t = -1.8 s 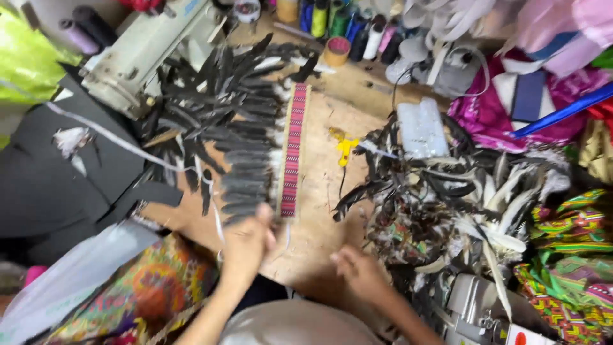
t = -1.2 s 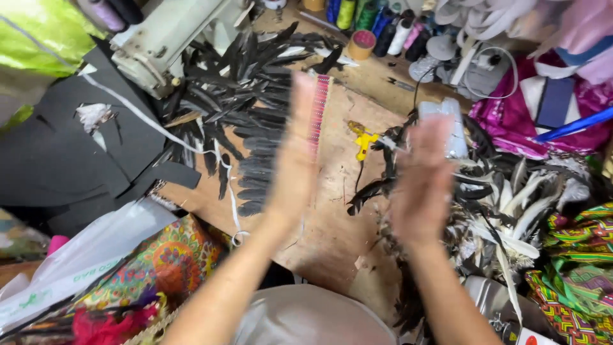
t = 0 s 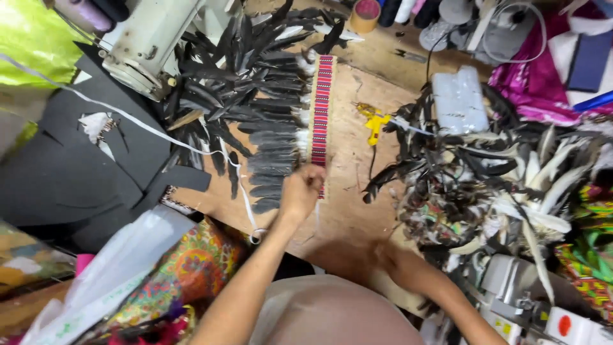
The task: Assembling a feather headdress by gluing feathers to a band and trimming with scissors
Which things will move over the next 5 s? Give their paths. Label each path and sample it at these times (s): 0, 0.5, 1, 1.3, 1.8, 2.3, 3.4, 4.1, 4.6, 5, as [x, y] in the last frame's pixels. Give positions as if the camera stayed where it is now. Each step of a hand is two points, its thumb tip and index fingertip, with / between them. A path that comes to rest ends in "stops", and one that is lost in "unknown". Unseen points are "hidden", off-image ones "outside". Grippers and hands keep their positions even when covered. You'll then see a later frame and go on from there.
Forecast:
long white elastic strip: [237, 172] [237, 172] [237, 172] [237, 172] [242, 184] [250, 180] [234, 193] [235, 193] [235, 195] [238, 200]
black-handled scissors: hidden [432, 175] [432, 175] [432, 175] [432, 175] hidden [450, 158] [564, 159] [448, 186] [393, 223]
left hand: [320, 177]/[327, 173] [354, 166]/[356, 163] [321, 191]/[321, 195] [342, 219]/[336, 220] [313, 205]/[310, 205] [318, 249]/[320, 243] [313, 249]/[319, 248] [311, 240]/[317, 239] [321, 242]/[321, 240] [328, 227]/[327, 227]

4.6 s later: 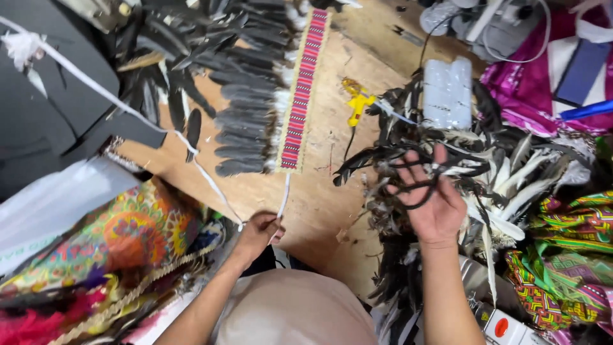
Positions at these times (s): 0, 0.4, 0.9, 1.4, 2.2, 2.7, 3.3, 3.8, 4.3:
black-handled scissors: [421, 178] [357, 211] [316, 218] [307, 208] [308, 213] [308, 216] [309, 217] [306, 218] [303, 218]
left hand: [282, 220]/[282, 219] [292, 206]/[291, 206] [287, 207]/[289, 207] [288, 206]/[290, 204] [288, 212]/[290, 212] stops
right hand: [452, 179]/[443, 148] [350, 192]/[344, 202] [315, 222]/[318, 218] [306, 215]/[315, 208] [312, 215]/[314, 210] [308, 219]/[313, 214] [311, 219]/[314, 215] [315, 221]/[315, 217] [308, 219]/[311, 215]

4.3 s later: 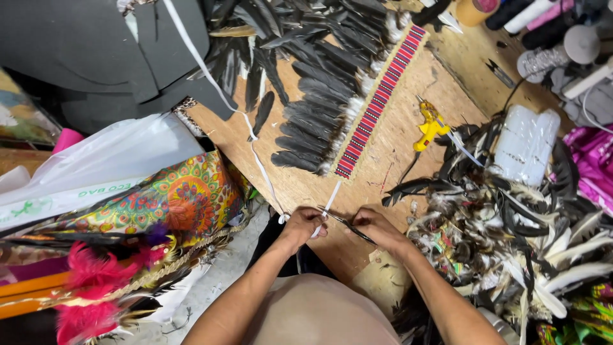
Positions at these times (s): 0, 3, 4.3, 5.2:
feather headdress with red woven band: [356, 103] [356, 103] [342, 161] [341, 152]
long white elastic strip: [252, 142] [190, 59] stops
black-handled scissors: [351, 228] [383, 239] stops
left hand: [325, 217]/[327, 216] [247, 277]/[252, 267] [378, 75]/[396, 56] [364, 192]/[363, 178]
right hand: [350, 228]/[352, 225] [370, 146]/[382, 149] [374, 190]/[377, 186] [382, 181]/[376, 187]

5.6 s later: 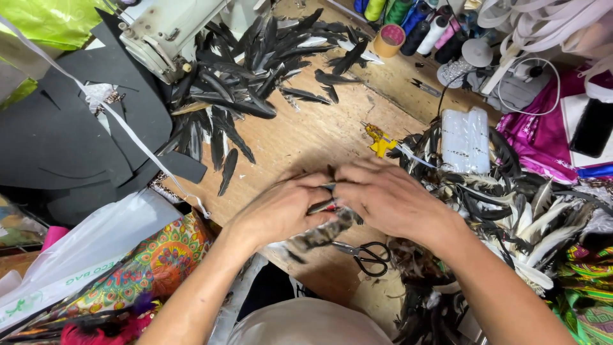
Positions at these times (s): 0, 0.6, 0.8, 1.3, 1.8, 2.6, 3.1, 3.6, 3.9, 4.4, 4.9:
feather headdress with red woven band: [324, 213] [326, 204] [320, 201] [324, 182] [299, 181] [295, 144] [329, 131] [337, 136] [338, 138] [343, 163] [365, 178]
yellow hot glue gun: [380, 143] [380, 143] [380, 143] [380, 143] [380, 143] [428, 159] [415, 193] [409, 194] [406, 196] [415, 188] [390, 174]
left hand: [336, 219]/[335, 204] [322, 220]/[321, 196] [308, 202]/[304, 200] [299, 210]/[300, 190] [272, 202]/[282, 188] [269, 158]/[271, 137] [316, 154]/[319, 132] [325, 158]/[328, 136] [325, 160]/[328, 138] [346, 188]/[356, 181] [389, 218]/[387, 222]
right hand: [344, 202]/[329, 199] [344, 202]/[342, 196] [339, 204]/[336, 199] [333, 229]/[318, 227] [381, 164]/[377, 169] [419, 174]/[427, 166] [409, 208]/[407, 196] [404, 212]/[407, 200] [402, 212]/[405, 202] [411, 198]/[427, 188] [399, 183]/[404, 177]

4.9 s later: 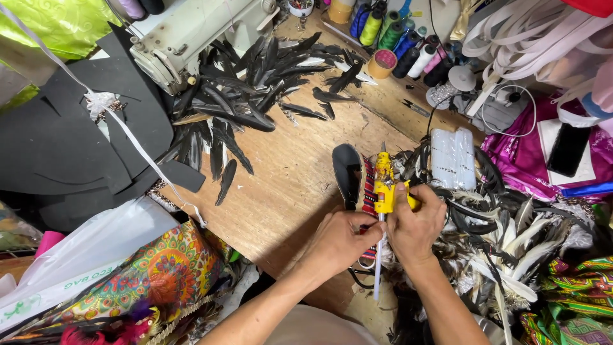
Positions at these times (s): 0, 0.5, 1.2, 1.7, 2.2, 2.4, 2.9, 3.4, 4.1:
feather headdress with red woven band: [362, 190] [363, 187] [347, 163] [350, 164] [357, 165] [355, 164] [353, 161] stops
yellow hot glue gun: [386, 187] [447, 188] [415, 222] [415, 221] [407, 222] [406, 223] [402, 222] [408, 224] [409, 225]
left hand: [387, 226]/[384, 231] [349, 191]/[364, 189] [330, 185]/[341, 162] [333, 186]/[343, 165] [340, 187]/[350, 164] [341, 186]/[351, 164] [337, 184]/[346, 163] stops
right hand: [394, 195]/[399, 189] [432, 196]/[445, 193] [406, 238]/[411, 229] [409, 236]/[414, 228] [400, 238]/[408, 229] [398, 238]/[408, 230] [400, 237]/[408, 227] [405, 242]/[412, 231] [408, 244]/[415, 230]

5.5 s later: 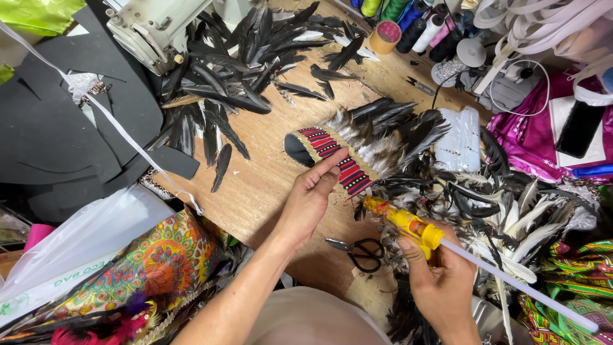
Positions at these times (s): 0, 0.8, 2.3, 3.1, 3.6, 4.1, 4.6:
feather headdress with red woven band: [354, 149] [351, 150] [348, 141] [351, 140] [350, 139] [352, 134] [353, 132]
left hand: [337, 173]/[346, 150] [333, 174]/[342, 150] [326, 161]/[333, 139] [334, 166]/[340, 139] [334, 165]/[340, 139] [338, 166]/[345, 138] [343, 165]/[351, 136]
right hand: [403, 241]/[410, 226] [408, 238]/[415, 227] [371, 198]/[352, 199] [372, 196]/[360, 201] [371, 196]/[359, 206] [370, 195]/[361, 215] [371, 192]/[361, 212]

